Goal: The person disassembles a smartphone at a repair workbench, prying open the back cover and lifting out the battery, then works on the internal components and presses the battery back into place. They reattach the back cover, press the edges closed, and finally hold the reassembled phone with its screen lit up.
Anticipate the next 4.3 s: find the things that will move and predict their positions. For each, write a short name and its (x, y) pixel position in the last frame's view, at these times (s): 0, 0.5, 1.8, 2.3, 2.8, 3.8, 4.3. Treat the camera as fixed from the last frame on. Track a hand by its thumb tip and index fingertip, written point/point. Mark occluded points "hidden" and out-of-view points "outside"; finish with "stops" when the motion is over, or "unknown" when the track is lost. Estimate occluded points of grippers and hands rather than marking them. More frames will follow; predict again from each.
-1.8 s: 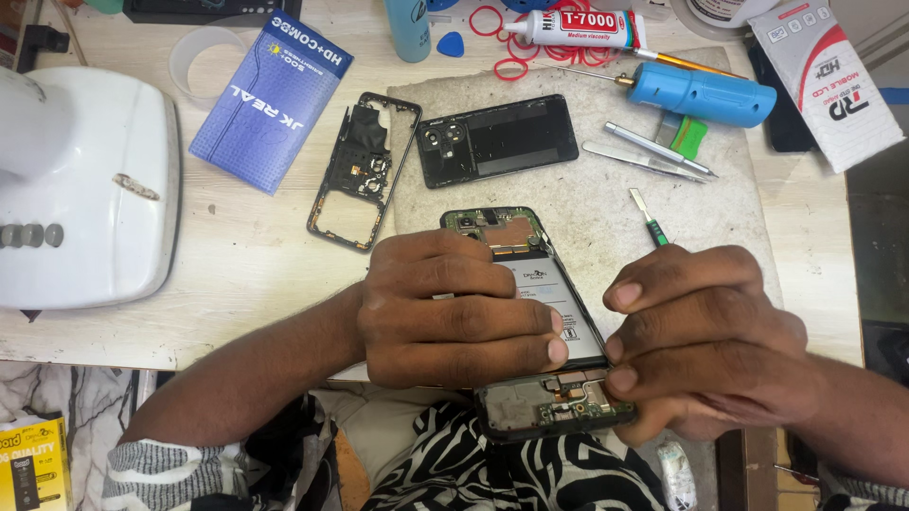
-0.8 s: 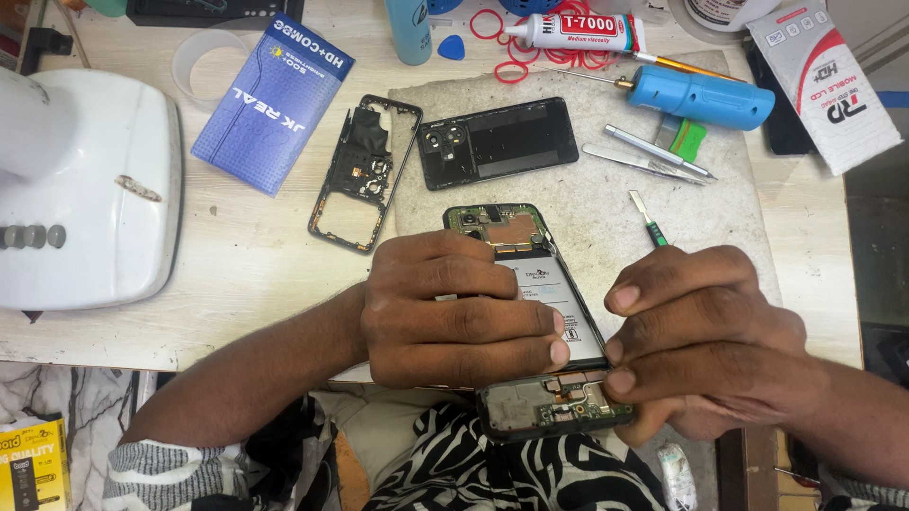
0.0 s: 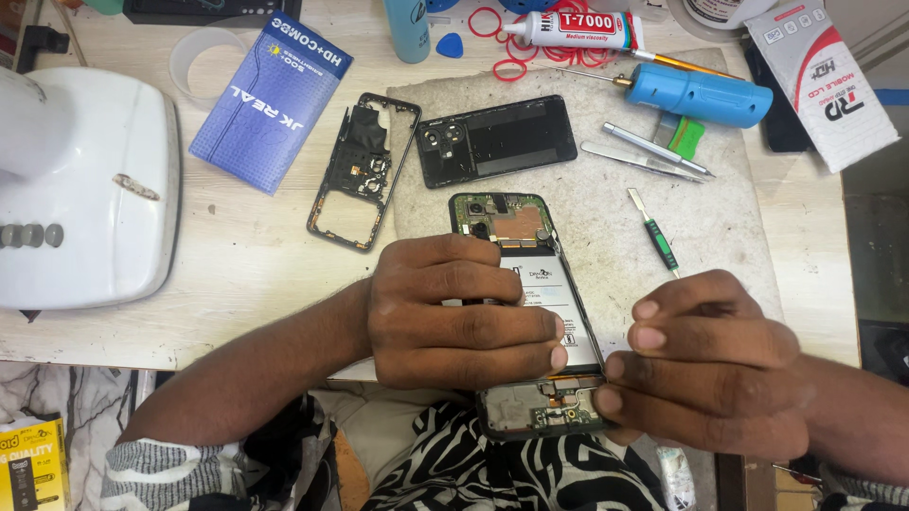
opened smartphone with exposed battery: (534, 311) (526, 305) (494, 251) (521, 202) (583, 293) (611, 356) (613, 388)
left hand: (533, 342)/(567, 349) (540, 341)/(560, 357) (525, 316)/(564, 309) (559, 240)/(592, 211) (549, 245)/(559, 210) (569, 359)/(590, 314) (568, 379)/(600, 348)
right hand: (598, 427)/(603, 404) (597, 414)/(611, 384) (616, 354)/(604, 237) (620, 228)/(615, 199) (609, 253)/(607, 232) (619, 359)/(629, 313) (612, 414)/(615, 349)

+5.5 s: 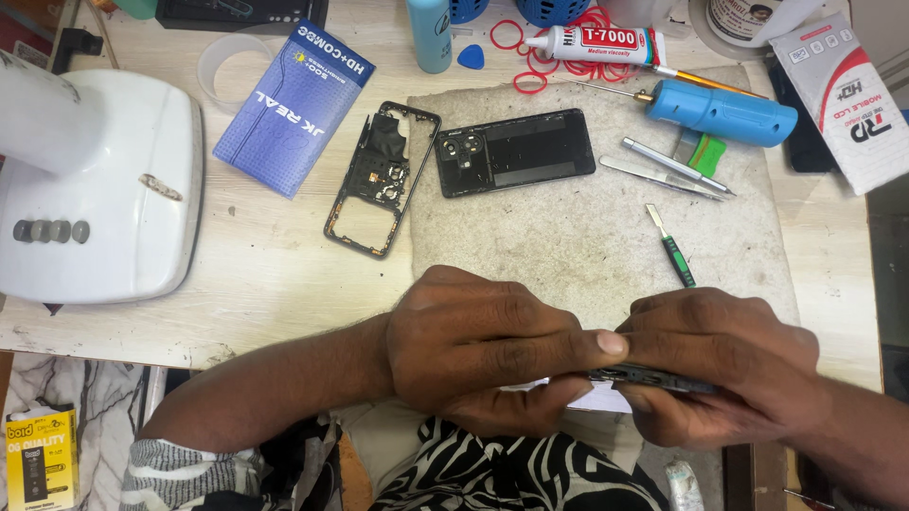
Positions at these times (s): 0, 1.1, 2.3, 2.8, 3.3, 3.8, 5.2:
opened smartphone with exposed battery: (632, 380) (608, 346) (604, 344) (603, 345) (601, 342) (602, 337) (586, 275)
left hand: (576, 376)/(620, 342) (570, 348)/(595, 308) (578, 339)/(598, 299) (569, 347)/(594, 312) (563, 345)/(597, 307) (562, 340)/(593, 305) (555, 252)/(583, 192)
right hand: (617, 373)/(632, 333) (609, 347)/(621, 304) (610, 344)/(625, 305) (611, 345)/(626, 307) (607, 339)/(619, 301) (613, 333)/(621, 294) (606, 240)/(609, 213)

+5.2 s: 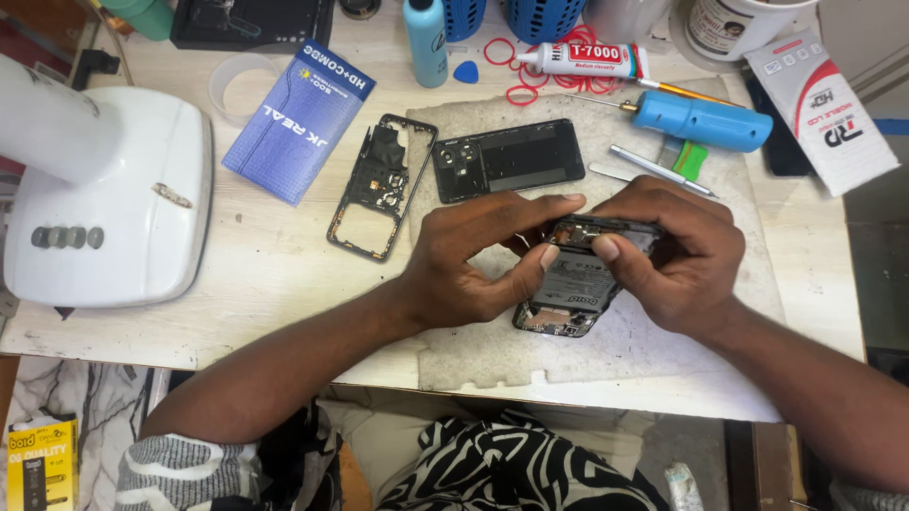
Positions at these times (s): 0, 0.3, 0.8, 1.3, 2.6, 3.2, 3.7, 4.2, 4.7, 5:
opened smartphone with exposed battery: (579, 275) (583, 268) (575, 261) (566, 247) (580, 263) (575, 281) (570, 285) (575, 305) (563, 293) (560, 295)
left hand: (549, 253)/(573, 195) (560, 258)/(570, 194) (553, 247)/(562, 163) (567, 253)/(553, 240) (552, 286)/(590, 232) (549, 291)/(581, 250) (558, 292)/(580, 258) (569, 316)/(592, 279) (557, 291)/(574, 258) (558, 297)/(570, 265)
right hand: (598, 242)/(600, 216) (596, 246)/(603, 215) (599, 228)/(600, 197) (588, 220)/(621, 188) (563, 286)/(592, 269) (570, 290)/(617, 247) (577, 289)/(611, 252) (579, 310)/(621, 285) (573, 298)/(603, 268) (572, 303)/(600, 273)

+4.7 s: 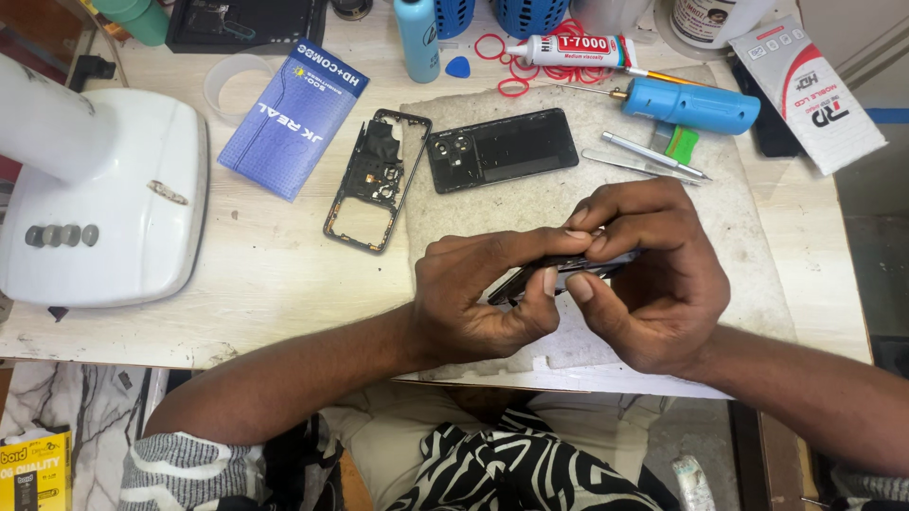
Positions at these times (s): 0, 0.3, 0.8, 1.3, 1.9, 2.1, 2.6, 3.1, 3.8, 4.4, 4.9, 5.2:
opened smartphone with exposed battery: (561, 275) (557, 277) (564, 262) (555, 249) (569, 219) (536, 182) (528, 125) (498, 168) (522, 201) (548, 233) (567, 244) (576, 250)
left hand: (555, 273)/(570, 239) (556, 279)/(566, 244) (548, 260)/(574, 222) (523, 229)/(557, 192) (567, 239)/(554, 173) (520, 174)/(504, 119) (510, 188)/(515, 135) (486, 177)/(495, 156) (507, 191)/(542, 168) (537, 207)/(574, 192) (524, 188)/(562, 202) (509, 268)/(448, 240)
right hand: (571, 281)/(600, 248) (571, 286)/(596, 253) (572, 265)/(599, 230) (572, 243)/(598, 192) (597, 189)/(606, 136) (606, 172)/(607, 99) (608, 179)/(625, 90) (600, 278)/(612, 212) (604, 319)/(614, 273) (597, 323)/(608, 299) (624, 306)/(639, 277) (634, 292)/(662, 260)

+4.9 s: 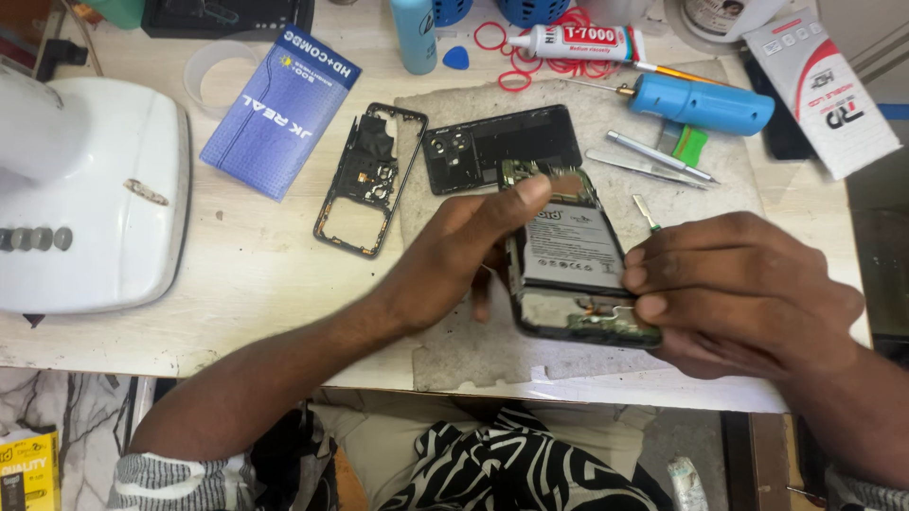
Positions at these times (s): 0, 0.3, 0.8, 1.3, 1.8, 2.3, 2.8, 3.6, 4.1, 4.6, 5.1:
opened smartphone with exposed battery: (571, 253) (580, 259) (570, 292) (562, 305) (560, 305) (562, 307) (557, 304) (556, 303) (548, 295) (531, 242) (540, 244)
left hand: (527, 194)/(565, 206) (510, 278)/(445, 244) (560, 355)/(591, 342) (560, 357)/(586, 344) (553, 377)/(580, 353) (554, 377)/(584, 357) (552, 373)/(582, 353) (556, 385)/(591, 362) (535, 402)/(560, 385) (541, 343)/(555, 343) (541, 335)/(560, 330)
right hand: (629, 318)/(646, 290) (638, 303)/(671, 272) (649, 368)/(661, 339) (643, 389)/(647, 351) (621, 387)/(639, 358) (624, 399)/(640, 368) (622, 407)/(636, 380) (615, 402)/(628, 373) (646, 421)/(663, 349) (626, 359)/(580, 311) (604, 355)/(579, 343)

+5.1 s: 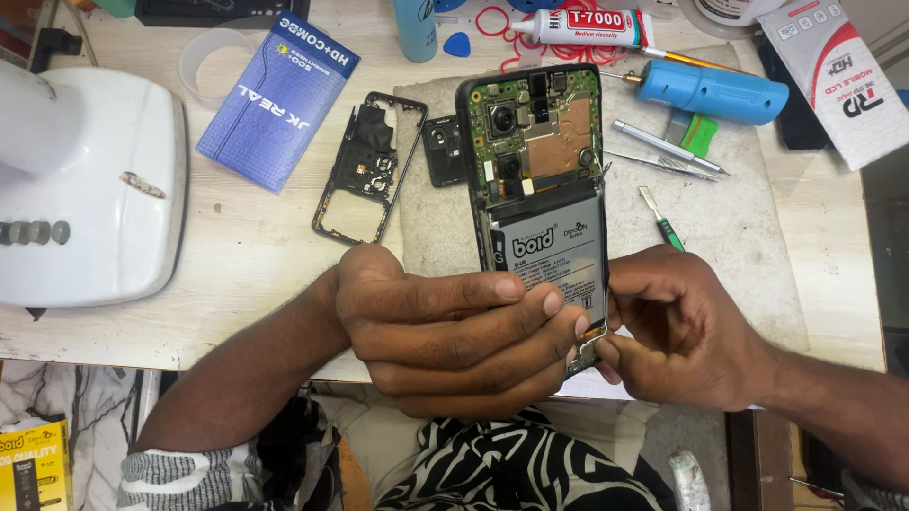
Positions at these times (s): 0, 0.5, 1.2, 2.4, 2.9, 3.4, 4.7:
opened smartphone with exposed battery: (540, 237) (530, 233) (548, 161) (534, 158) (537, 170) (569, 221) (576, 231)
left hand: (539, 331)/(558, 326) (536, 337)/(554, 330) (527, 194)/(534, 142) (523, 185)/(518, 134) (524, 201)/(521, 150) (542, 251)/(553, 170) (550, 263)/(567, 207)
right hand: (605, 350)/(580, 337) (611, 349)/(579, 323) (572, 269)/(571, 259) (567, 259)/(555, 252) (563, 270)/(548, 257) (633, 222)/(626, 184) (621, 242)/(619, 214)

